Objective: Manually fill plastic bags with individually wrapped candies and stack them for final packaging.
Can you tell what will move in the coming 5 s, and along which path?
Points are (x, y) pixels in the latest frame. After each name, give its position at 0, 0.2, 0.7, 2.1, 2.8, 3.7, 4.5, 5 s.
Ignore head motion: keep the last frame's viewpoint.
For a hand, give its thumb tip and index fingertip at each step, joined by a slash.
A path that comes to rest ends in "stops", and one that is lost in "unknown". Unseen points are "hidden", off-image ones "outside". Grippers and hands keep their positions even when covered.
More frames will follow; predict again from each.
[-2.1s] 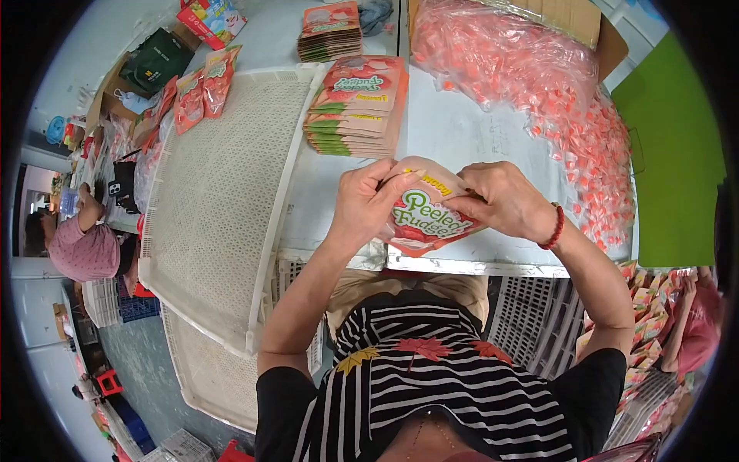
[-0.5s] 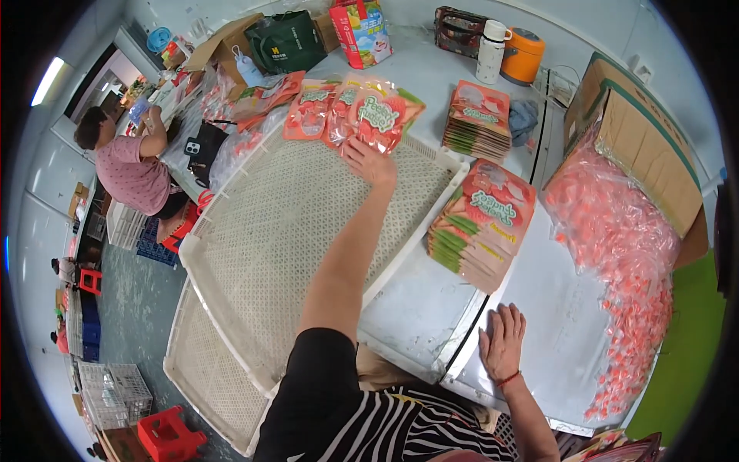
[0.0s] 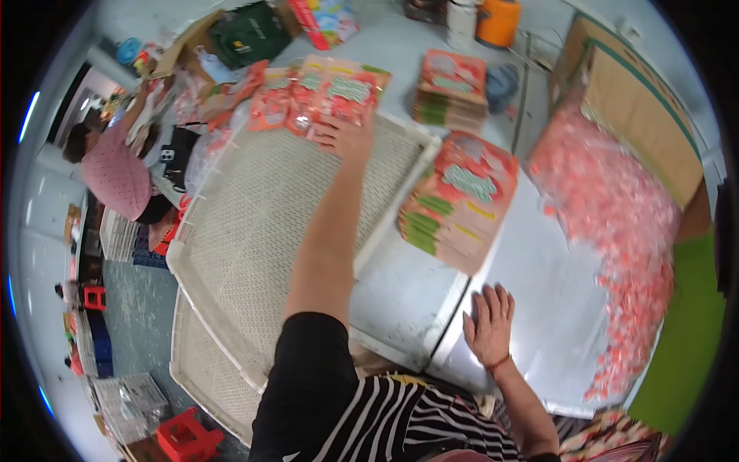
red Peeled Fudge pouch: (471, 182) (471, 182) (471, 182) (513, 254) (520, 288) (487, 350) (474, 346) (453, 344)
bunch of wrapped orange candies: hidden hidden hidden hidden hidden (621, 354) (596, 317) (560, 303)
left hand: (372, 107)/(316, 116) (364, 108)/(313, 106) (446, 202)/(447, 185) (486, 275)/(484, 265) (502, 338)/(523, 327) (487, 394)/(536, 356) (478, 339)/(495, 305) (452, 335)/(459, 298)
right hand: (467, 315)/(478, 294) (465, 311)/(474, 290) (462, 308)/(473, 289) (508, 290)/(496, 293) (533, 320)/(518, 312) (513, 341)/(500, 318) (580, 307)/(595, 300) (621, 339)/(615, 323)

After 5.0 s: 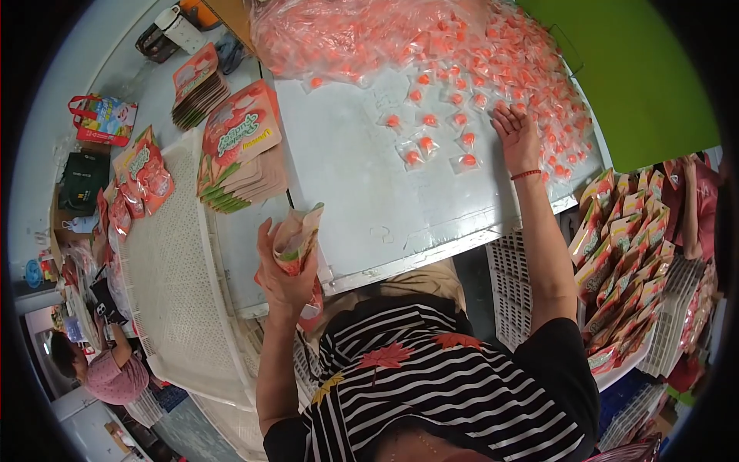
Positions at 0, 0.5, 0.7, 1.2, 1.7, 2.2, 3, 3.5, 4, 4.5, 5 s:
red Peeled Fudge pouch: (296, 256) (290, 249) (284, 249) (270, 251) (260, 254) (260, 255) (269, 245) (257, 241) (252, 245) (259, 245) (258, 243)
large clear plastic liner bag: (346, 37) (346, 37) (346, 37) (346, 37) (346, 37) (346, 37) (359, 11) outside (329, 8) (352, 7) (352, 7)
bunch of wrapped orange candies: (430, 136) (422, 139) (372, 170) (361, 194) (356, 196) (341, 201) stops
left hand: (310, 249)/(267, 218) (307, 243)/(261, 211) (301, 245)/(255, 215) (285, 246)/(235, 222) (280, 244)/(229, 221) (279, 246)/(230, 223) (288, 240)/(240, 215) (282, 235)/(235, 214) (273, 238)/(225, 220) stops
right hand: (528, 112)/(506, 106) (396, 154)/(406, 124) (349, 187)/(353, 164) (410, 140)/(391, 141) (376, 148)/(367, 139) (371, 165)/(363, 125) (341, 48)/(346, 60) outside outside (322, 106)/(319, 87) (426, 94)/(412, 91)

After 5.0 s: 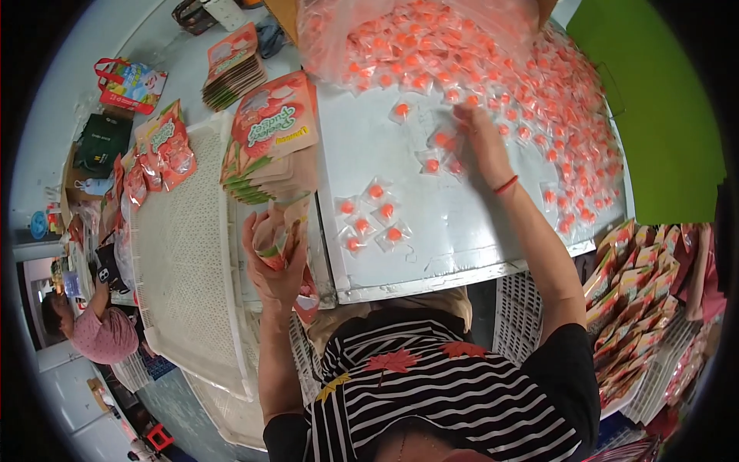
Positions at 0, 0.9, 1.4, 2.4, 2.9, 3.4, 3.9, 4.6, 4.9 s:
right hand: (470, 117)/(455, 110) (527, 123)/(511, 117) (400, 185)/(395, 161) (364, 176)/(362, 149) (416, 124)/(419, 106) (502, 95)/(488, 90) (435, 129)/(429, 114) (420, 108)/(416, 93) (403, 197)/(398, 168)

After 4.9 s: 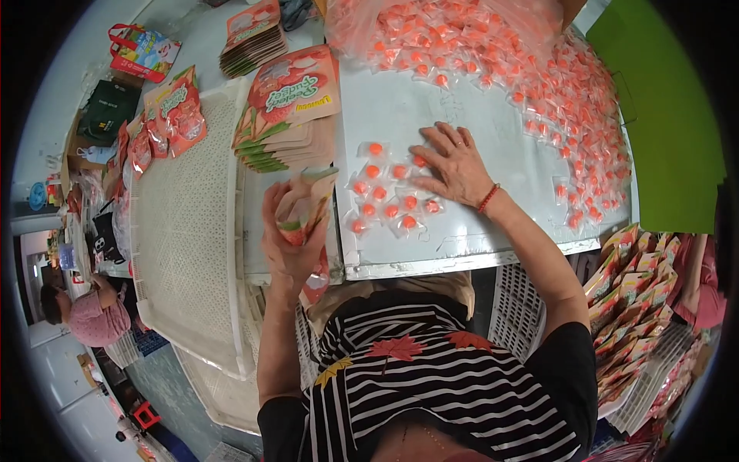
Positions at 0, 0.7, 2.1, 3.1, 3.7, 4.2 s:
red Peeled Fudge pouch: (304, 217) (325, 186) (278, 178) (299, 186) (306, 180) (307, 190)
bunch of wrapped orange candies: (398, 191) (394, 177) (361, 196) (369, 197) (300, 158) (317, 183)
left hand: (325, 217)/(279, 182) (380, 195)/(335, 142) (316, 184)/(212, 164) (345, 193)/(264, 160) (358, 180)/(290, 144) (363, 186)/(300, 150)
right hand: (422, 176)/(419, 147) (408, 78)/(405, 101) (396, 121)/(398, 103) (374, 164)/(377, 154) (360, 84)/(351, 87) (343, 155)/(348, 140)

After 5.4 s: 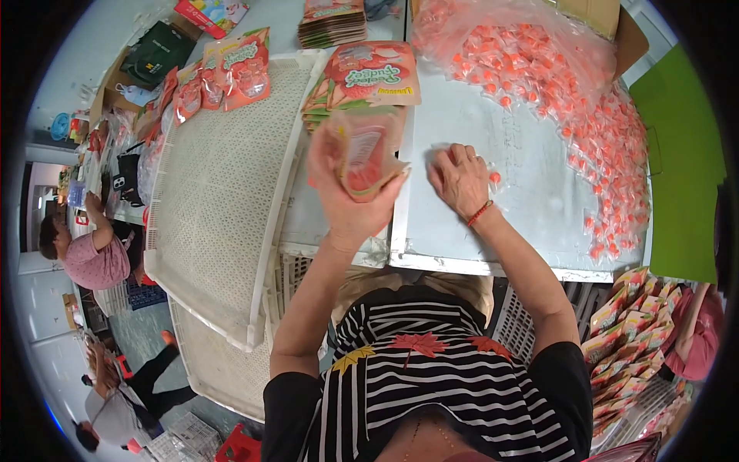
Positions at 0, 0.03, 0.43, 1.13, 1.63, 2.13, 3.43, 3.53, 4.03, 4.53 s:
red Peeled Fudge pouch: (364, 156) (369, 154) (392, 149) (382, 167) (399, 153) (402, 151) (441, 157) (440, 156) (419, 164) (413, 176)
bunch of wrapped orange candies: (453, 167) (454, 166) (461, 121) (450, 120) (441, 120) (414, 140) (447, 164) (447, 163) hidden hidden
left hand: (399, 173)/(323, 130) (405, 174)/(328, 127) (431, 174)/(376, 117) (442, 171)/(397, 117) (445, 167)/(389, 111) (438, 170)/(378, 110) (477, 191)/(408, 119) (477, 191)/(407, 119) (463, 188)/(411, 126) (461, 206)/(400, 137)
right hand: (430, 171)/(434, 154) (434, 168)/(438, 155) (451, 102)/(447, 109) (408, 111)/(424, 122) (466, 59)/(439, 96) (444, 100)/(431, 90) (504, 133)/(505, 147) (497, 105)/(495, 128) (448, 150)/(443, 158) (421, 162)/(418, 157)

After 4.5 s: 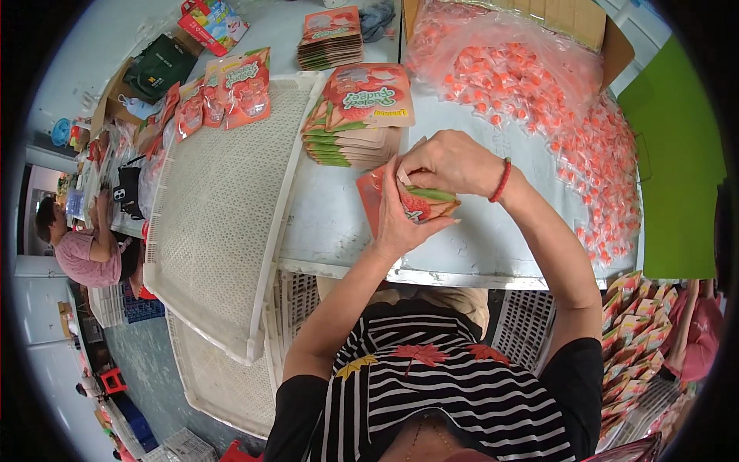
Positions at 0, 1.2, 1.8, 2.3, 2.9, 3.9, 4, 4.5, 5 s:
red Peeled Fudge pouch: (406, 194) (425, 226) (418, 207) (415, 223) (417, 220) (366, 216) (356, 211) (279, 144) (277, 79)
left hand: (453, 222)/(394, 157) (407, 156)/(413, 154) (383, 165)/(389, 166) (394, 183)/(397, 178) (407, 196)/(414, 190) (342, 187)/(349, 183) (331, 182)/(338, 178) (237, 128)/(238, 122) (309, 109)/(254, 95)
right hand: (414, 181)/(411, 176) (434, 212)/(436, 192) (443, 216)/(446, 199) (440, 199)/(462, 187) (435, 209)/(460, 200) (401, 206)/(419, 196) (403, 209)/(420, 198) (313, 120)/(313, 108) (294, 55)/(296, 52)

